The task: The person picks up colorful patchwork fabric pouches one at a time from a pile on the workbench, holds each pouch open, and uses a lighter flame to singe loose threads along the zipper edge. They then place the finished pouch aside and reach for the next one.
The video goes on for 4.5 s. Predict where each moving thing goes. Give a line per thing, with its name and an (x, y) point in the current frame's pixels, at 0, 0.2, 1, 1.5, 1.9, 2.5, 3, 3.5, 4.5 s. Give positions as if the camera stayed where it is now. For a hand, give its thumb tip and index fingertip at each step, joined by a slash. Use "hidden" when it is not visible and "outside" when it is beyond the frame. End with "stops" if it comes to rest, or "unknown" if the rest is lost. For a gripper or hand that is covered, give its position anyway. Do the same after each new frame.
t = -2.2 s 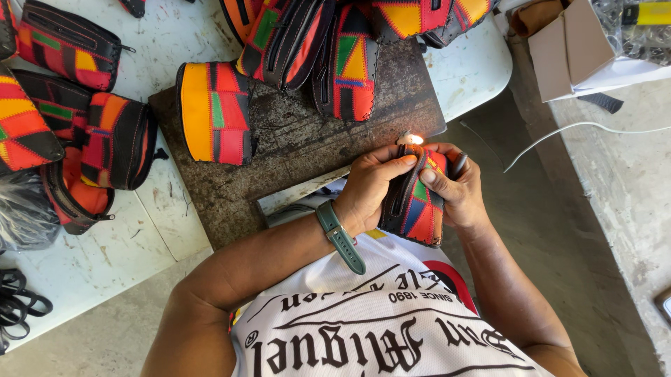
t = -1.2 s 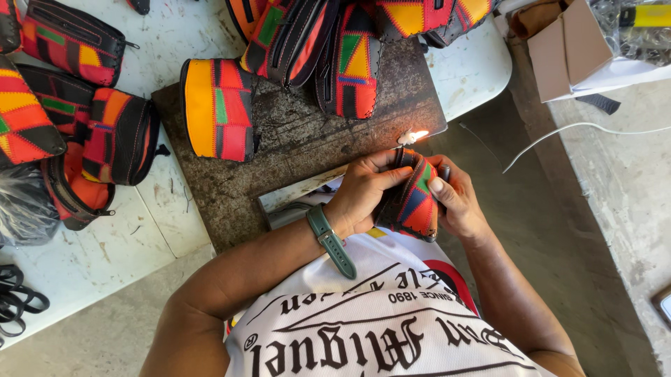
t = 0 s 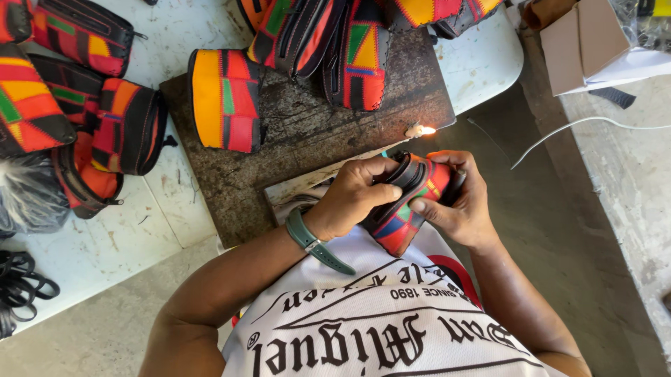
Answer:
patchwork zip pouch: (409, 203) (391, 206) (309, 177) outside outside outside outside outside outside
patchwork zip pouch: (82, 35) (82, 35) (82, 35) (82, 35) (82, 35) (82, 35) (82, 35) (82, 35) (301, 131)
small black hand tool: (456, 183) (445, 183) (406, 159) (400, 147) (377, 163) (376, 173) (354, 188) (366, 181) (381, 109)
left hand: (397, 193)/(412, 181) (389, 179)/(395, 175) (333, 166)/(345, 152) outside outside outside (181, 4)/outside outside (268, 174)/(254, 160)
right hand: (413, 204)/(431, 159) (397, 207)/(420, 159) (361, 153)/(379, 135) (359, 143)/(375, 122) (350, 164)/(360, 145) (354, 175)/(361, 160) (334, 190)/(339, 179) (343, 185)/(347, 171) (341, 125)/(344, 56)

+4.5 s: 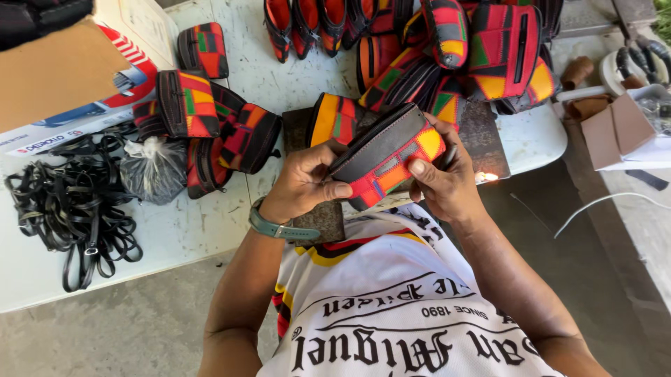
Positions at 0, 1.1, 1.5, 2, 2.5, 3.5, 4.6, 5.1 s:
patchwork zip pouch: (388, 157) (408, 166) (404, 171) (413, 131) (395, 149) (416, 151) (401, 120) (401, 160)
small black hand tool: (448, 157) (458, 163) (444, 189) (454, 159) (436, 175) (476, 146) (451, 158) (462, 151)
left hand: (350, 188)/(340, 177) (383, 182)/(387, 165) (374, 152)/(351, 172) (388, 169)/(369, 179) (373, 159)/(375, 159) (400, 175)/(413, 143) (394, 152)/(397, 115) (371, 141)/(395, 136)
right hand: (416, 162)/(422, 117) (418, 169)/(430, 137) (418, 188)/(412, 167) (421, 177)/(430, 134) (399, 191)/(410, 157) (464, 150)/(455, 118) (446, 155)/(432, 142) (449, 150)/(443, 130)

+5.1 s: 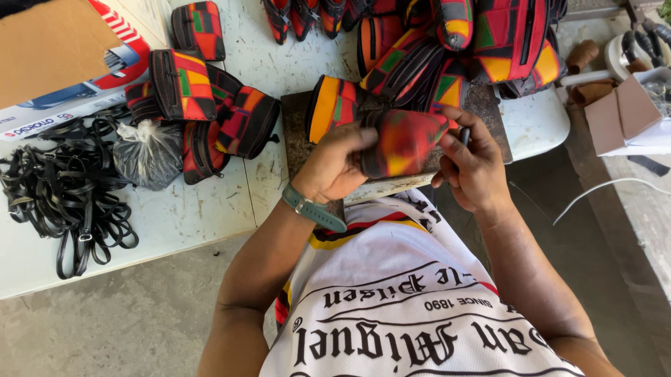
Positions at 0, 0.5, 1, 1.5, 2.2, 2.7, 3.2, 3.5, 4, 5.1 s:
patchwork zip pouch: (404, 143) (408, 121) (401, 126) (406, 126) (424, 229) (445, 232) (446, 228) (445, 227) (447, 226) (415, 107)
small black hand tool: (463, 137) (453, 147) (451, 144) (452, 145) hidden hidden hidden hidden hidden (452, 140)
left hand: (372, 126)/(396, 121) (389, 161)/(409, 145) (377, 127)/(395, 107) (384, 133)/(398, 121) (432, 193)/(439, 192) (449, 198)/(457, 198) (448, 195)/(453, 195) (448, 194)/(454, 193) (451, 192)/(456, 192) (357, 86)/(394, 63)
right hand: (450, 136)/(444, 116) (433, 155)/(431, 129) (434, 148)/(428, 130) (432, 151)/(431, 127) (448, 214)/(443, 199) (464, 212)/(466, 204) (464, 208)/(468, 200) (464, 207)/(467, 200) (466, 208)/(470, 199) (438, 143)/(435, 116)

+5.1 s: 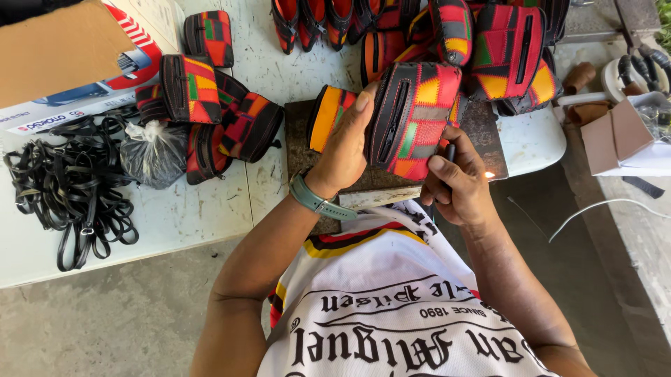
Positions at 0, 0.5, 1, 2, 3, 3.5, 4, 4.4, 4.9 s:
patchwork zip pouch: (414, 119) (401, 121) (427, 167) (402, 126) (415, 136) (400, 155) (392, 159) (394, 165) (391, 135)
small black hand tool: (450, 153) (452, 145) (457, 153) (441, 170) (441, 155) (440, 148) (430, 150) stops
left hand: (358, 97)/(396, 77) (356, 83)/(402, 84) (382, 185)/(387, 184) (379, 136)/(384, 106) (385, 154)/(388, 141) (377, 130)/(381, 142) (369, 143)/(373, 149) (384, 157)/(384, 146) (367, 136)/(382, 131)
right hand: (436, 155)/(434, 129) (443, 138)/(439, 128) (486, 145)/(423, 141) (452, 126)/(417, 125) (452, 134)/(438, 125) (413, 150)/(416, 135) (409, 152)/(409, 145) (410, 150)/(411, 144) (410, 162)/(419, 139)

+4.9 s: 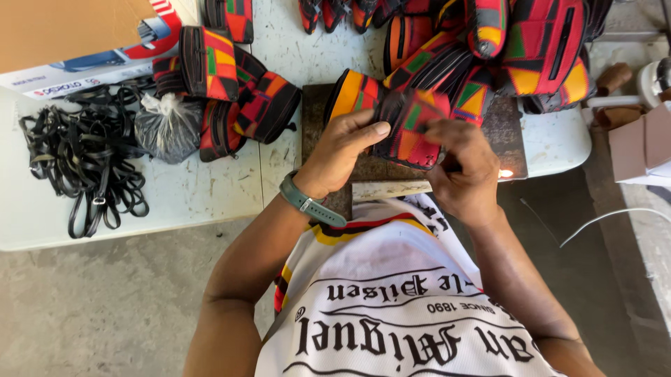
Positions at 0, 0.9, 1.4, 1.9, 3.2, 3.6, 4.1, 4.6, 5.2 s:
patchwork zip pouch: (409, 126) (425, 102) (374, 104) outside outside (428, 13) stops
patchwork zip pouch: (228, 20) (228, 20) (228, 20) (228, 20) (228, 20) (228, 20) outside (388, 121) (423, 205)
small black hand tool: (453, 146) (456, 148) (430, 157) (433, 167) (426, 184) (424, 180) (434, 178) (446, 137) (454, 163)
left hand: (385, 124)/(400, 120) (387, 136)/(398, 139) (361, 120)/(360, 112) (303, 12)/(296, 4) outside outside outside (355, 145)/(358, 111) (416, 199)/(404, 172)
right hand: (426, 154)/(439, 131) (429, 152)/(436, 122) (405, 161)/(414, 132) (409, 168)/(413, 146) (405, 186)/(410, 160) (402, 184)/(407, 161) (408, 183)/(413, 160) (419, 141)/(425, 121) (446, 179)/(439, 155)

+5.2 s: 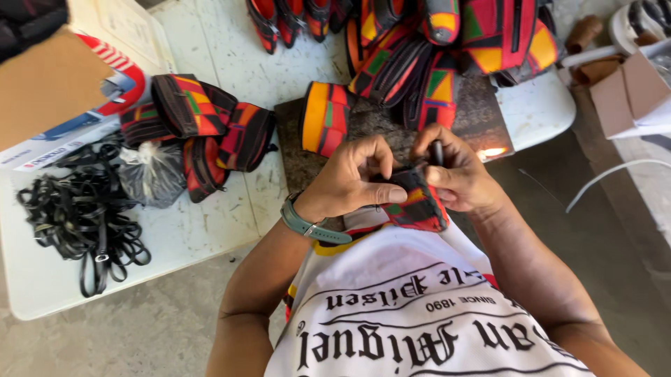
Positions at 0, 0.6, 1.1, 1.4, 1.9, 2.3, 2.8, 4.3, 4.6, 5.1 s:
patchwork zip pouch: (415, 201) (457, 226) (462, 226) (461, 227) (461, 224) (461, 225) (456, 218) (426, 201) (413, 182) (406, 133)
small black hand tool: (437, 153) hidden hidden hidden hidden hidden hidden hidden (452, 186) hidden
left hand: (405, 197)/(389, 171) (451, 193)/(458, 173) (465, 190)/(457, 187) (462, 185)/(461, 188) (460, 180)/(460, 185) (456, 189)/(459, 192) (455, 193)/(452, 180) (405, 177)/(409, 160) (391, 170)/(386, 143) (388, 188)/(375, 141)
right hand: (432, 171)/(421, 147) (467, 209)/(465, 189) (477, 206)/(469, 190) (479, 201)/(465, 189) (479, 198)/(465, 187) (474, 217)/(469, 197) (467, 205)/(459, 207) (425, 209)/(432, 194) (407, 204)/(427, 161) (426, 164)/(413, 134)

